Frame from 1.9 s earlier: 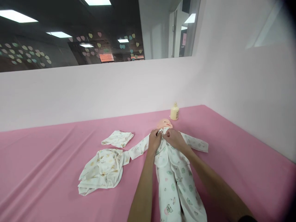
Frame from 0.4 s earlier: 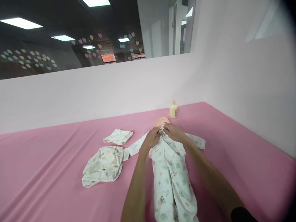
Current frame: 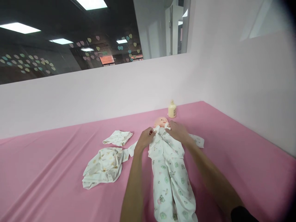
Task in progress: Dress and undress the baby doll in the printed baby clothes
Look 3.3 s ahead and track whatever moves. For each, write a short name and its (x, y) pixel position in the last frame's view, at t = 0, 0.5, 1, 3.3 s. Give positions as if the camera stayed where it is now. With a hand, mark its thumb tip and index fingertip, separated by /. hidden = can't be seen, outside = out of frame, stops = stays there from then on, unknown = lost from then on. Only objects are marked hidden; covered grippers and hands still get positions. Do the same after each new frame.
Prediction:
green-printed baby shirt: (166, 143) (162, 144) (165, 138) (146, 147)
left hand: (157, 131)/(153, 135) (157, 134)/(154, 138) (165, 140)/(163, 139) (135, 139)/(135, 141)
right hand: (167, 130)/(170, 130) (166, 141)/(164, 143) (170, 130)/(173, 132) (155, 137)/(150, 131)

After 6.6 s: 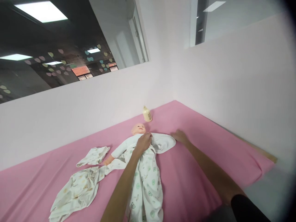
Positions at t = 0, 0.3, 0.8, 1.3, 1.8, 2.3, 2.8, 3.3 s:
green-printed baby shirt: (161, 143) (161, 143) (165, 141) (166, 145) (169, 144) (174, 141) (170, 144) (165, 148)
left hand: (151, 137)/(152, 137) (151, 138)/(151, 138) (150, 141)/(152, 138) (162, 141)/(164, 137) (162, 139)/(163, 135) (160, 140)/(159, 138) (163, 136)/(161, 133) (166, 139)/(162, 135)

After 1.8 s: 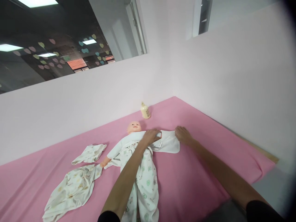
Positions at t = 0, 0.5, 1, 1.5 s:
green-printed baby shirt: (166, 142) (172, 139) (168, 142) (163, 146)
right hand: (177, 132)/(176, 134) (185, 128)/(185, 131) (176, 129)/(178, 133) (169, 142)/(168, 143)

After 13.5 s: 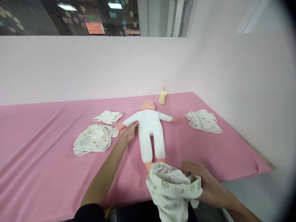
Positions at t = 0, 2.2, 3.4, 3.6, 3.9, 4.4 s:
green-printed baby pants: (172, 191) (160, 131) (182, 128) (182, 125) (180, 127) (170, 119)
right hand: (182, 190)/(186, 184) (193, 103)/(212, 105) (217, 88)/(238, 92) (211, 104)/(219, 101) (204, 108)/(212, 105) unknown

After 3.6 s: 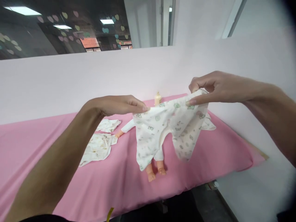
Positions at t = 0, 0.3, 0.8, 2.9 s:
green-printed baby pants: (169, 125) (168, 126) (158, 121) (181, 165)
left hand: (150, 111)/(136, 114) (150, 122)/(139, 117) (132, 102)/(122, 100) (180, 155)/(177, 146)
right hand: (191, 105)/(199, 101) (186, 109)/(194, 105) unknown

